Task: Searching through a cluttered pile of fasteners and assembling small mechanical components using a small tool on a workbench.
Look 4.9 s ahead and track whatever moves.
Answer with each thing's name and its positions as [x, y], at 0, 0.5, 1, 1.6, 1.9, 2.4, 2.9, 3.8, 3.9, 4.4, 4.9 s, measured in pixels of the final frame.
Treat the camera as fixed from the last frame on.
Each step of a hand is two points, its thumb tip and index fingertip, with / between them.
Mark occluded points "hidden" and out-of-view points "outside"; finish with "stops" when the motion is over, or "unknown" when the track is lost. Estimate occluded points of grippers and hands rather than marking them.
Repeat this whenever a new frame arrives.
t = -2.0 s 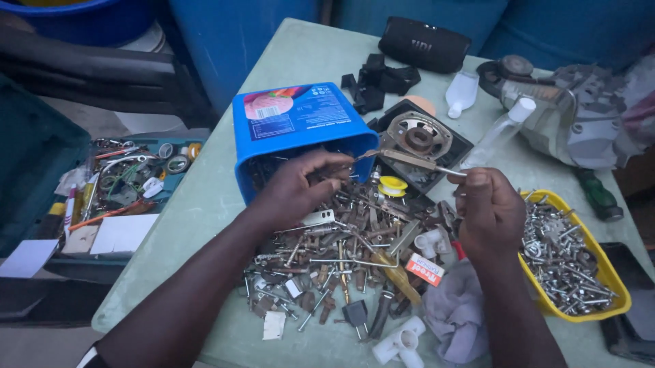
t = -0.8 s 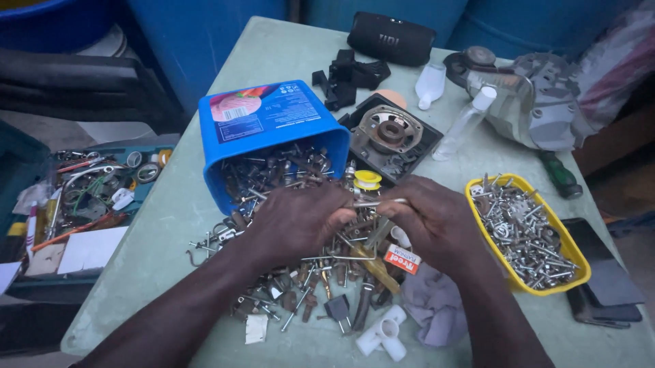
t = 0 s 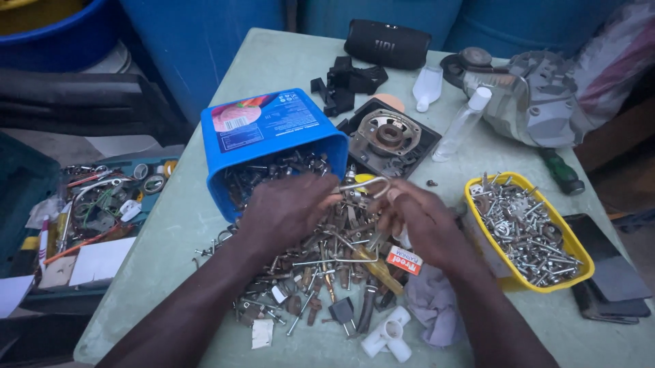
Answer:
metal hook bolt with long hex sleeve: [336, 190] [336, 195] [337, 198] [339, 198] [339, 197] [338, 199] [339, 198] [341, 200] stops
left hand: [337, 200]/[338, 184] [338, 206]/[344, 188] [337, 207]/[343, 191] [339, 208]/[343, 192] [339, 207]/[343, 193] [341, 206]/[347, 191] [339, 205]/[345, 190] [334, 202]/[339, 195] [337, 205]/[342, 189] [339, 215]/[340, 193] [341, 209]/[341, 192]
right hand: [397, 190]/[370, 186] [404, 180]/[387, 181] [380, 202]/[377, 183] [388, 195]/[378, 183] [381, 195]/[374, 190] [380, 199]/[369, 187] [379, 200]/[375, 183] [385, 197]/[383, 194] [386, 198]/[384, 194] [388, 196]/[386, 191] [393, 194]/[389, 181]

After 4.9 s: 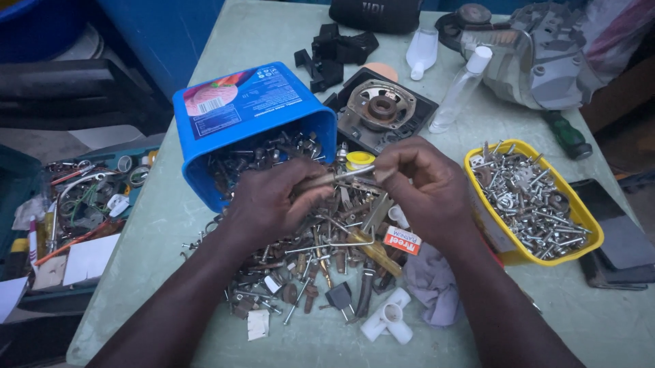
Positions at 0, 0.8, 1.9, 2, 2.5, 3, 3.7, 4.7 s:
left hand: [329, 191]/[328, 172] [320, 184]/[324, 167] [320, 185]/[328, 170] [319, 183]/[326, 168] [311, 184]/[323, 177] [311, 180]/[320, 181] [332, 206]/[326, 176] [321, 193]/[331, 186]
right hand: [385, 171]/[380, 157] [386, 172]/[372, 168] [384, 173]/[374, 158] [397, 169]/[383, 147] [375, 172]/[370, 162] [375, 173]/[371, 158] stops

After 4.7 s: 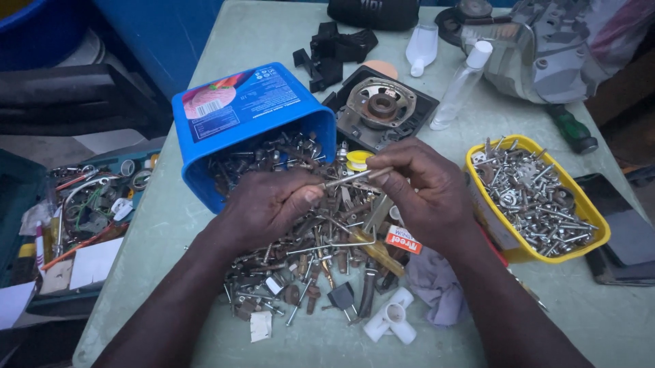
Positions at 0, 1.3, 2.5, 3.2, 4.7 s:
metal hook bolt with long hex sleeve: [322, 186] [319, 184] [344, 166] [408, 145] [389, 156]
left hand: [319, 193]/[329, 186] [317, 189]/[321, 186] [302, 193]/[310, 159] [290, 174]/[316, 172] [300, 179]/[283, 187]
right hand: [383, 168]/[372, 158] [380, 170]/[368, 157] [392, 162]/[385, 153] [465, 116]/[451, 121] [440, 132]/[421, 133]

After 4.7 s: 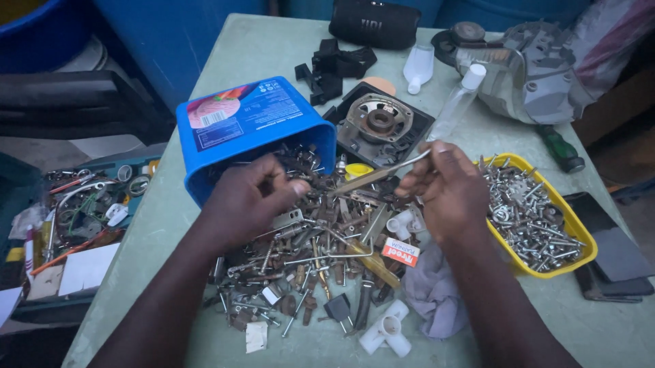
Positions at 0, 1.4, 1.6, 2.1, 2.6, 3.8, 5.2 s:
metal hook bolt with long hex sleeve: [389, 171] [323, 190] [321, 190] [318, 190] [320, 190] [317, 189] [323, 195]
left hand: [304, 190]/[286, 197] [320, 200]/[328, 182] [318, 197]/[330, 180] [317, 198]/[326, 181] [318, 200]/[325, 181] [317, 200]/[324, 180] [322, 204]/[331, 184]
right hand: [438, 149]/[421, 149] [378, 185]/[367, 187] [374, 186]/[365, 177] [374, 191]/[361, 183] [384, 172]/[365, 198] [378, 186]/[371, 191] [372, 193]/[367, 177]

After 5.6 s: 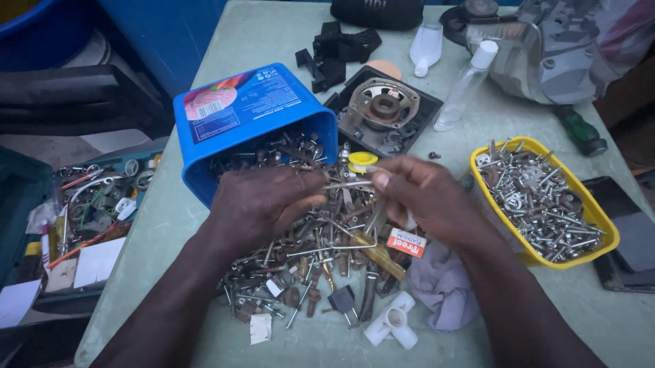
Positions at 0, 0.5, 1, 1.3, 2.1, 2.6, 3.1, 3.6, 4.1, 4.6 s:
left hand: [317, 197]/[332, 179] [319, 198]/[329, 181] [319, 197]/[333, 180] [319, 201]/[334, 182] [311, 193]/[322, 176] [319, 195]/[326, 177] [321, 198]/[331, 179] [321, 194]/[322, 171] [320, 194]/[320, 184] [322, 202]/[328, 196]
right hand: [384, 177]/[374, 182] [378, 185]/[367, 176] [387, 175]/[374, 178] [377, 187]/[380, 172] [372, 186]/[369, 165] [384, 170]/[373, 168] [378, 174]/[363, 172] [383, 175]/[371, 168] [384, 175]/[368, 163] [385, 169]/[370, 154]

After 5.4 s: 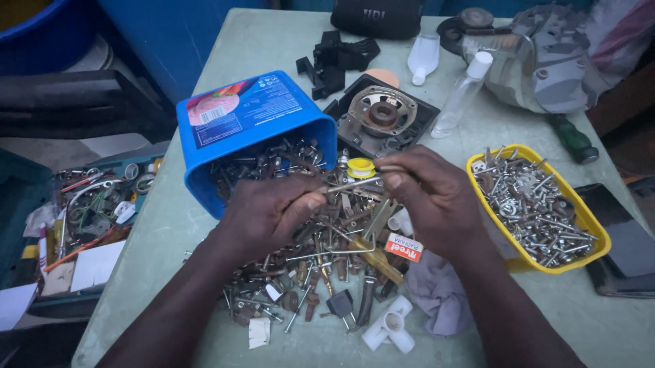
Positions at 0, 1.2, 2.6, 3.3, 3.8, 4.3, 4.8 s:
metal hook bolt with long hex sleeve: [326, 190] [323, 190] [347, 183] [380, 173] [335, 243] [365, 250] [237, 327]
left hand: [322, 198]/[329, 187] [321, 203]/[325, 186] [317, 200]/[323, 177] [316, 198]/[317, 167] [307, 255]/[311, 216] [262, 283]/[250, 251] [113, 301]/[183, 271]
right hand: [392, 171]/[378, 156] [386, 189]/[376, 183] [413, 160]/[403, 165] [464, 147]/[442, 152] [423, 239]/[409, 220] [466, 234]/[445, 232] [350, 320]/[328, 315]

